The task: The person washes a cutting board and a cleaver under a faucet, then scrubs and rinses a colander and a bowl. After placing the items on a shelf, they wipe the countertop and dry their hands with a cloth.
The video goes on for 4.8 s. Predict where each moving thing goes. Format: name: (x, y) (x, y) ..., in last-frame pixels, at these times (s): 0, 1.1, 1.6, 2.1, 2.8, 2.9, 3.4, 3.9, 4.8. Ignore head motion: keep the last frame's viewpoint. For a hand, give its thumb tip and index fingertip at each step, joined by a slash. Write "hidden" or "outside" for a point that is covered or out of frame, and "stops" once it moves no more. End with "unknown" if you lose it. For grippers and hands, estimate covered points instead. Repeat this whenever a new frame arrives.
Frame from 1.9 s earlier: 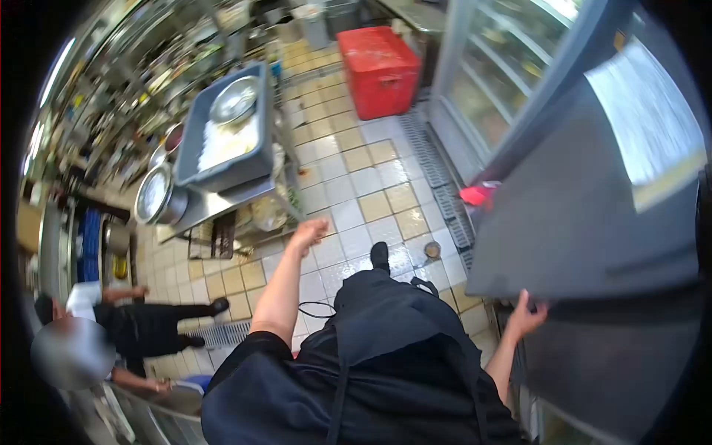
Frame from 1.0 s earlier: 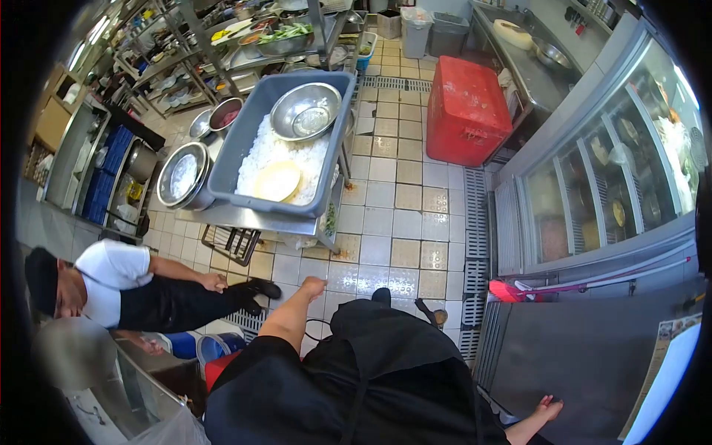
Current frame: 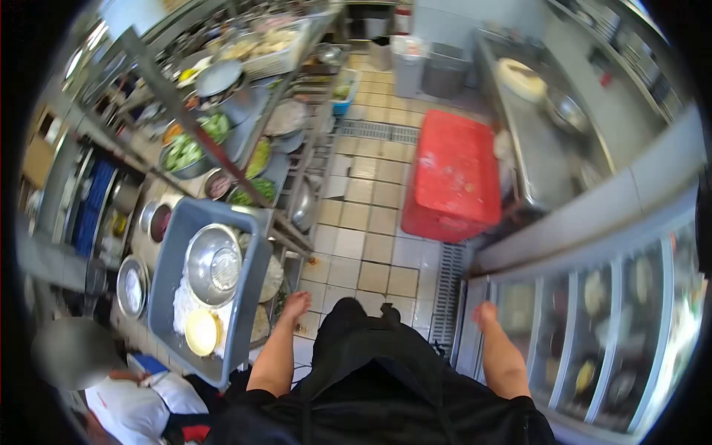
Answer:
left hand: (309, 295)/(310, 296) (328, 138)/(329, 143) (311, 143)/(310, 149) (334, 102)/(332, 106) (373, 67)/(371, 69) (385, 63)/(382, 65) (396, 60)/(396, 63) (474, 30)/(474, 31) (539, 68)/(538, 72)
right hand: (477, 306)/(475, 309) (453, 219)/(454, 223) (445, 119)/(444, 120) (444, 131)/(443, 132) (416, 128)/(415, 130) (433, 132)/(430, 133) (507, 73)/(508, 75) (510, 76)/(513, 79) (510, 80)/(510, 84)

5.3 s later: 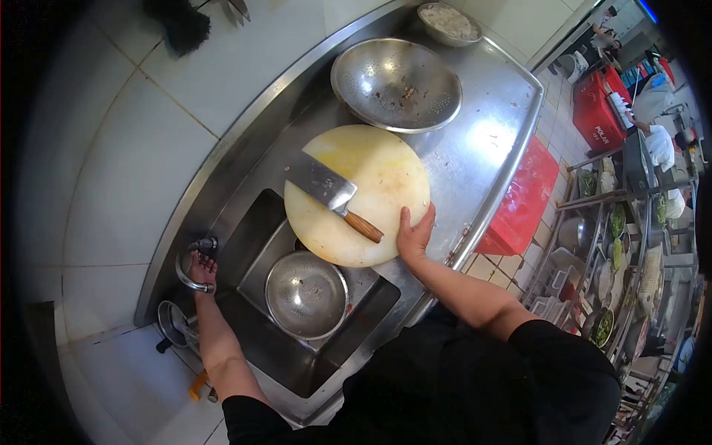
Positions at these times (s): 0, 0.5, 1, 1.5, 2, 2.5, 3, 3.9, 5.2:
round cream cutting board: (357, 195) (325, 188) (322, 189) (321, 191) (320, 189) (320, 189) (326, 184) (299, 201) (299, 201)
cleaver with wooden handle: (329, 191) (296, 185) (294, 182) (295, 178) (287, 188) (287, 188) (287, 188) (259, 203) (295, 227)
curved chrome faucet: (186, 265) (190, 266) (190, 266) (190, 266) (189, 274) (192, 241) (187, 237) stops
left hand: (191, 252)/(199, 254) (199, 252)/(211, 251) (228, 276)/(229, 272) (226, 264)/(235, 265) (183, 280)/(175, 276) (182, 233)/(170, 242) (268, 254)/(257, 251) (266, 271)/(267, 262) (250, 235)/(233, 228)
right hand: (405, 210)/(429, 200) (372, 199)/(399, 187) (368, 196)/(394, 183) (368, 194)/(393, 184) (325, 242)/(323, 227) (218, 246)/(219, 250) (379, 172)/(390, 151) (295, 233)/(287, 214) (349, 234)/(344, 221)

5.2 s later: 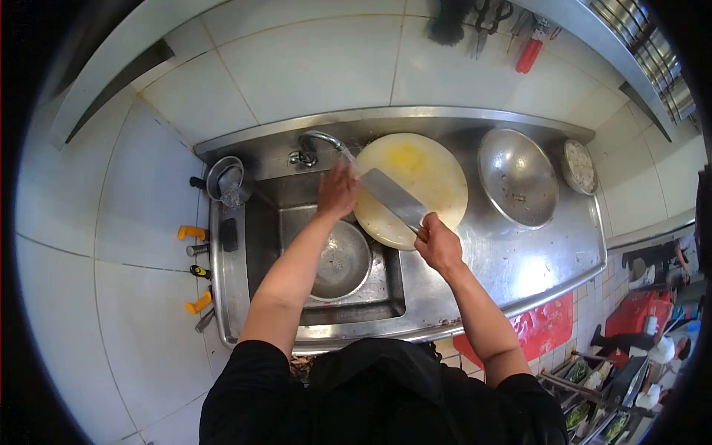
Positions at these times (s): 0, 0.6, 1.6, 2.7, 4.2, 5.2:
cleaver with wooden handle: (395, 200) (422, 231) (368, 187) (458, 223) (519, 290) (449, 172)
left hand: (357, 178)/(347, 164) (333, 204)/(350, 197) (334, 219)/(355, 215) (337, 192)/(350, 188) (474, 225)/(483, 209) (352, 171)/(358, 174)
right hand: (423, 237)/(429, 226) (445, 265)/(433, 245) (388, 217)/(378, 201) (480, 255)/(469, 238) (509, 329)/(517, 314) (458, 200)/(451, 182)

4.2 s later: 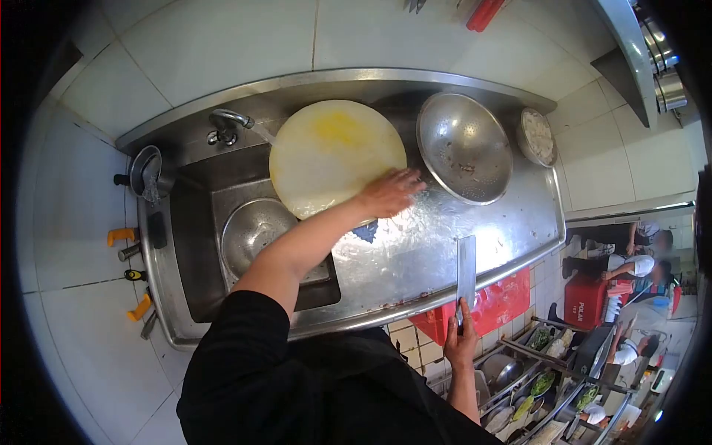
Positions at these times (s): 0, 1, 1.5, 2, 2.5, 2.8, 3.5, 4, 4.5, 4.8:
cleaver with wooden handle: (465, 276) (380, 143) (412, 194) (398, 175) (369, 126) (388, 184) (381, 188) (333, 128) (388, 208) (322, 132)
left hand: (411, 202)/(422, 183) (271, 147)/(279, 149) (276, 148)/(281, 145) (278, 148)/(283, 145) (276, 148)/(280, 143) (277, 148)/(281, 144) (272, 146)/(282, 146) (268, 146)/(278, 144) (267, 148)/(279, 151) (266, 149)/(278, 150)
right hand: (455, 319)/(464, 302) (391, 175)/(383, 154) (417, 233)/(415, 208) (404, 208)/(402, 185) (369, 150)/(370, 135) (392, 220)/(391, 195) (389, 226)/(388, 204) (337, 154)/(338, 138) (400, 248)/(397, 224) (328, 158)/(327, 142)

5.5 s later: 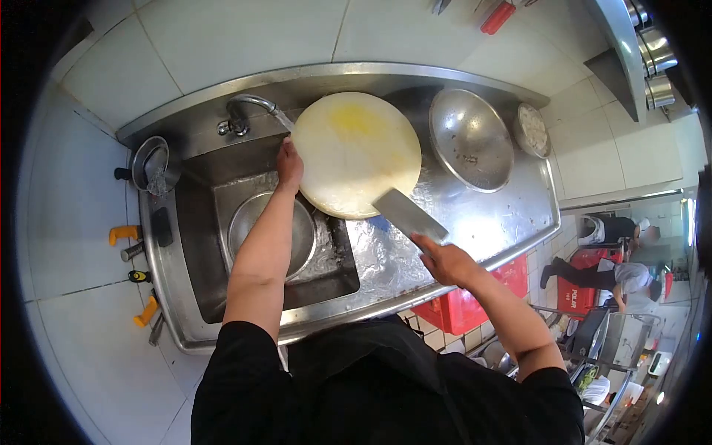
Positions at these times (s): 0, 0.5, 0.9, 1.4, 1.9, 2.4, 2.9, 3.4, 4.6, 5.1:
round cream cutting board: (356, 155) (355, 155) (354, 155) (354, 155) (354, 155) (354, 155) (354, 155) (354, 155) (408, 206) (405, 206)
cleaver with wooden handle: (412, 218) (364, 181) (369, 204) (380, 184) (457, 295) (460, 290) (342, 160) (346, 123) (361, 52) (359, 54)
blue cloth: (379, 224) (379, 224) (379, 224) (379, 224) (379, 224) (379, 224) (379, 224) (379, 224) (343, 210) (361, 257)
left hand: (287, 138)/(295, 139) (279, 159)/(292, 151) (278, 171)/(290, 163) (277, 170)/(279, 161) (370, 136)/(361, 113) (346, 148)/(346, 126) (298, 150)/(299, 152) (273, 133)/(277, 136) (375, 235)/(355, 220) (370, 230)/(357, 220)
right hand: (426, 259)/(417, 236) (377, 216)/(367, 196) (388, 246)/(377, 222) (387, 223)/(382, 199) (448, 332)/(458, 312) (450, 329)/(458, 310) (360, 200)/(353, 176) (386, 156)/(371, 130) (366, 54)/(358, 48) (504, 183)/(517, 192)

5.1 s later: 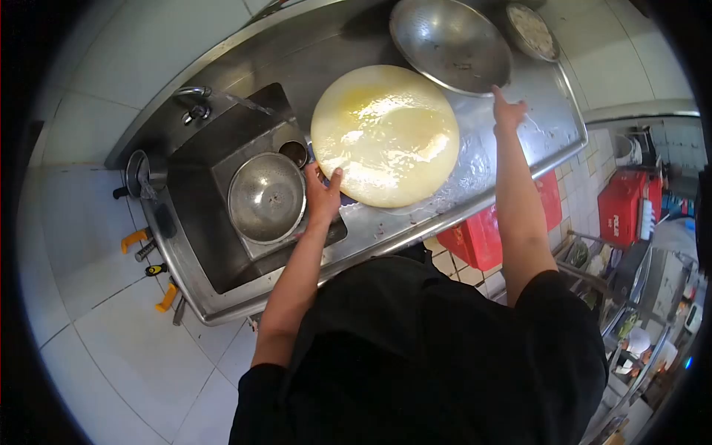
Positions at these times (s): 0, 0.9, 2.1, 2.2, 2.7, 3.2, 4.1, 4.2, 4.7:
curved chrome faucet: (190, 93) (196, 80) (201, 96) stops
large steel colander: (451, 46) (333, 78) (263, 189) (270, 184) (239, 193) (228, 218) (220, 214) (219, 214) (227, 208)
blue cloth: (345, 200) (331, 174) stops
gray mesh scouring pad: (147, 184) (147, 184) (147, 184) (147, 184) (147, 184) (142, 186) (156, 162) (159, 158) (151, 164)
left hand: (339, 171)/(325, 163) (162, 94)/(190, 83) (217, 205)/(225, 205) (225, 191)/(228, 191) (200, 197)/(206, 195) (202, 247)/(218, 250) (197, 247)/(211, 254) (195, 247)/(210, 253) (203, 239)/(218, 243)
right hand: (499, 89)/(520, 100) (404, 113)/(400, 106) (220, 152)/(223, 142) (219, 171)/(221, 159) (204, 160)/(215, 166) (138, 195)/(136, 193) (148, 170)/(144, 172) (149, 168)/(145, 168) (139, 176)/(133, 161)

